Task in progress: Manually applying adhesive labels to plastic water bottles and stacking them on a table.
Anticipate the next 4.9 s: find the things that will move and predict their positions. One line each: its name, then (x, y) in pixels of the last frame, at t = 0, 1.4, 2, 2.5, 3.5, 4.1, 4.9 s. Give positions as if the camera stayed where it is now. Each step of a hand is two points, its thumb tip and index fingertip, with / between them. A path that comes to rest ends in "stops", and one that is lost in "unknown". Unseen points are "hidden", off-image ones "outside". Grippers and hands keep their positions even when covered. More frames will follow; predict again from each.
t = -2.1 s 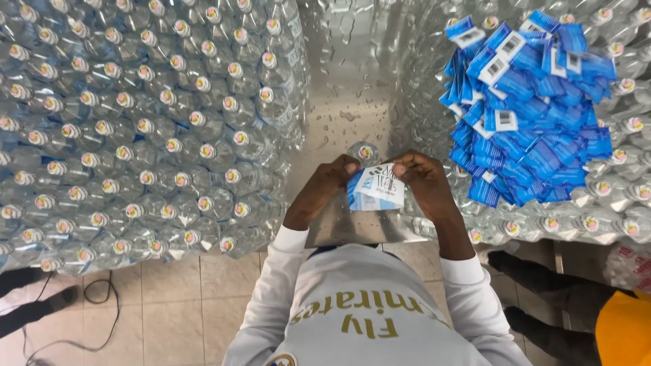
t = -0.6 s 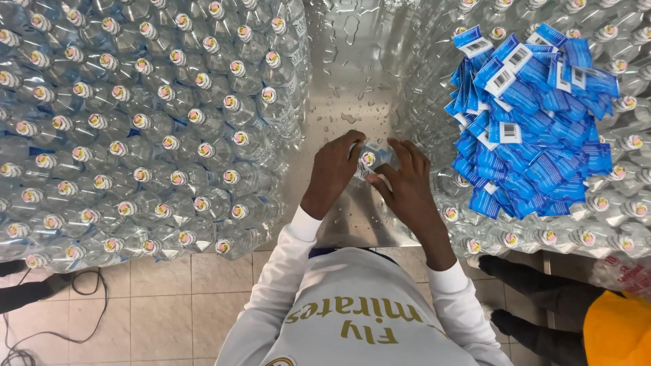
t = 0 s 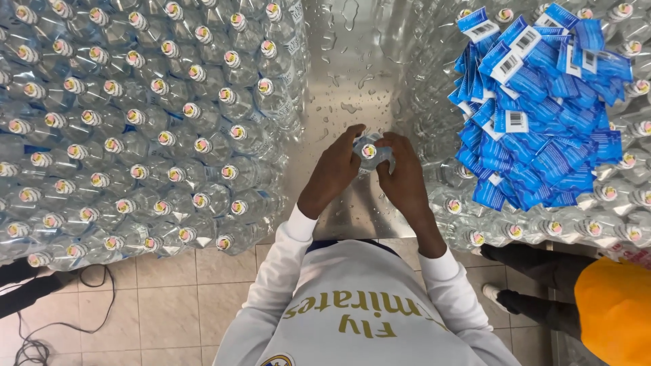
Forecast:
clear plastic water bottle: (368, 154) (369, 153) (367, 154) (368, 155) (363, 158) (348, 19) outside
blue and white label sleeve: (372, 155) (369, 146) (365, 161) (366, 167) (358, 170) (345, 28) hidden
left hand: (354, 154)/(363, 125) (355, 149)/(355, 131) (349, 150)/(352, 135) (345, 153)/(349, 136) (337, 159)/(343, 157) (330, 209)/(336, 205) (325, 209)/(331, 209)
right hand: (388, 160)/(378, 143) (385, 153)/(382, 135) (387, 152)/(382, 137) (391, 153)/(382, 139) (346, 178)/(371, 153) (332, 44)/(369, 20) outside

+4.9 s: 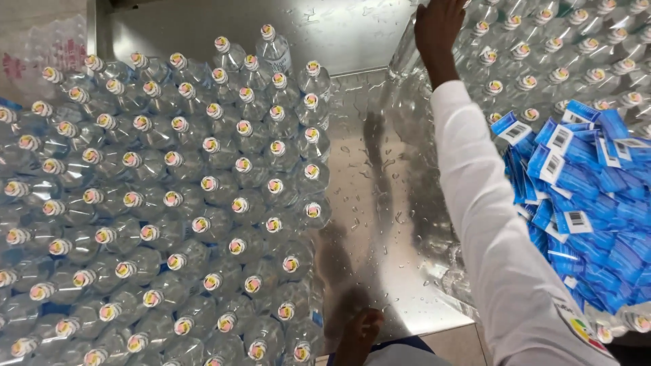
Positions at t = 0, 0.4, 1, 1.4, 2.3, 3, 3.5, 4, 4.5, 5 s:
clear plastic water bottle: (409, 49) (388, 115) (421, 265) (429, 280) stops
blue and white label sleeve: hidden hidden hidden hidden (548, 302) (431, 329) (456, 337) (460, 334) (452, 341) (468, 344)
left hand: (379, 321)/(383, 318) (385, 317)/(390, 317) (423, 324)/(429, 321) (431, 334)/(434, 329) (531, 352)/(495, 291) (425, 306)/(443, 320) (440, 308)/(447, 337) (462, 331)/(440, 312) (461, 329)/(452, 316) (455, 363)/(455, 326)
right hand: (423, 6)/outside (394, 89)/(405, 81) (422, 272)/(421, 254) (557, 262)/(537, 253) (581, 306)/(594, 284) outside (458, 304)/(477, 323) (479, 308)/(479, 310) (463, 343)/(462, 328) (476, 318)/(481, 334)

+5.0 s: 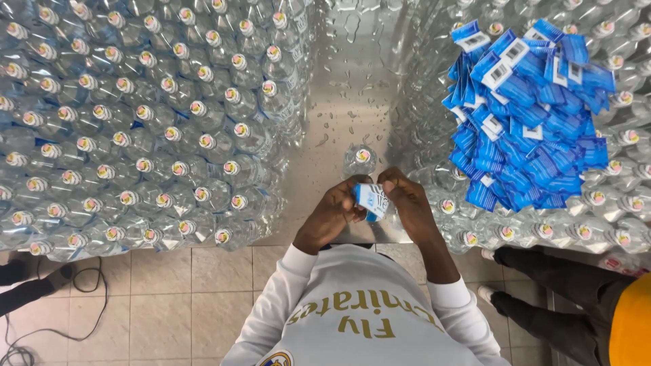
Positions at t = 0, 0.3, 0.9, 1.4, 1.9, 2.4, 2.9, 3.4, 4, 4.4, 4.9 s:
blue and white label sleeve: (372, 200) (384, 203) (376, 191) (365, 158) (368, 159) (365, 151) (362, 164) (363, 160) (360, 153) (362, 154) (360, 166)
left hand: (351, 203)/(366, 187) (365, 194)/(369, 196) (351, 166)/(362, 178) (365, 146)/(355, 148) (351, 163)/(373, 138) (351, 153)/(363, 130) (349, 153)/(357, 139) (351, 158)/(359, 141) (349, 157)/(352, 138) (348, 161)/(351, 135) (346, 154)/(354, 139)
right hand: (385, 182)/(387, 197) (403, 175)/(390, 187) (394, 173)/(395, 177) (366, 173)/(373, 169) (373, 173)/(373, 166) (376, 159)/(376, 138) (381, 157)/(374, 148) (377, 156)/(370, 146) (376, 158)/(369, 135) (368, 166)/(375, 138) (377, 160)/(373, 142)

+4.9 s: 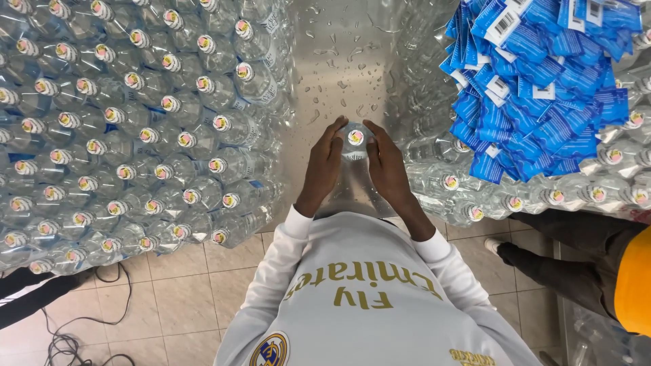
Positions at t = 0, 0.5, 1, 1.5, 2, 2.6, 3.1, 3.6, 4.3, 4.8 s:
clear plastic water bottle: (355, 140) (355, 141) (356, 141) (355, 141) (355, 141) (355, 140) (354, 142) (355, 143) (341, 132) (345, 130)
left hand: (338, 137)/(345, 118) (338, 133)/(344, 116) (340, 132)/(347, 118) (337, 140)/(342, 117) (333, 139)/(338, 118) (333, 143)/(338, 120) (327, 146)/(333, 129) (330, 144)/(334, 138) (313, 132)/(318, 132) (320, 132)/(323, 128)
right hand: (373, 140)/(366, 120) (374, 134)/(368, 118) (374, 136)/(366, 123) (374, 137)/(369, 118) (376, 138)/(369, 121) (378, 138)/(369, 124) (380, 142)/(371, 130) (373, 158)/(376, 130) (321, 147)/(348, 123) (340, 146)/(362, 112)

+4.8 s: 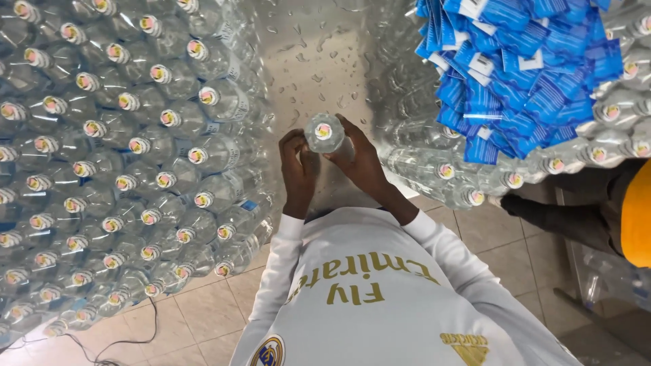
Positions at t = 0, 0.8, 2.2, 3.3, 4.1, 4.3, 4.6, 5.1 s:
clear plastic water bottle: (327, 137) (321, 136) outside outside stops
clear plastic water bottle: hidden hidden hidden outside (315, 45) (342, 107) (354, 130) (354, 131)
left hand: (302, 146)/(304, 140) (297, 147)/(301, 144) (308, 154)/(316, 157) (311, 155)/(321, 159) (318, 180)/(326, 178) (331, 194)/(341, 191) (355, 205)/(363, 203) (370, 216)/(375, 213)
right hand: (325, 155)/(341, 116) (312, 152)/(333, 114) outside outside (316, 25)/(318, 4) (343, 103)/(342, 81) (360, 133)/(353, 108) (521, 43)/(501, 22)

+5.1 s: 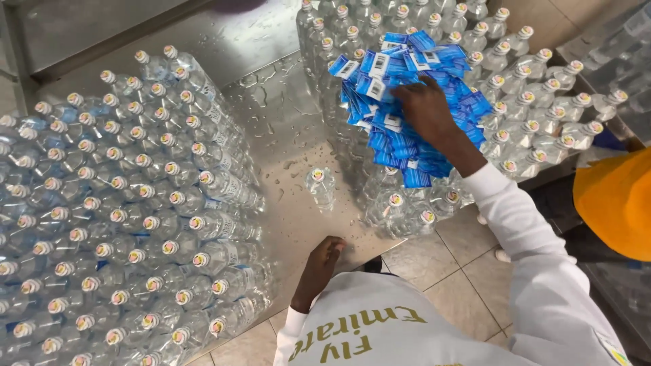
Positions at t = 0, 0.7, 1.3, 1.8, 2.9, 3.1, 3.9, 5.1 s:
blue and white label sleeve: (405, 83) (334, 216) hidden hidden (323, 231) (318, 236) (307, 183) (313, 181)
left hand: (340, 245)/(346, 245) (323, 207)/(319, 202) (294, 206)/(311, 211) (314, 216)/(326, 203) (316, 215)/(311, 215) (311, 210)/(312, 214) (292, 160)/(295, 175) (301, 186)/(297, 161)
right hand: (409, 101)/(391, 92) (347, 186)/(346, 175) (293, 224)/(317, 230) (303, 224)/(325, 235) (320, 227)/(318, 214) (320, 231)/(319, 222) (316, 190)/(317, 185) (328, 175)/(323, 160)

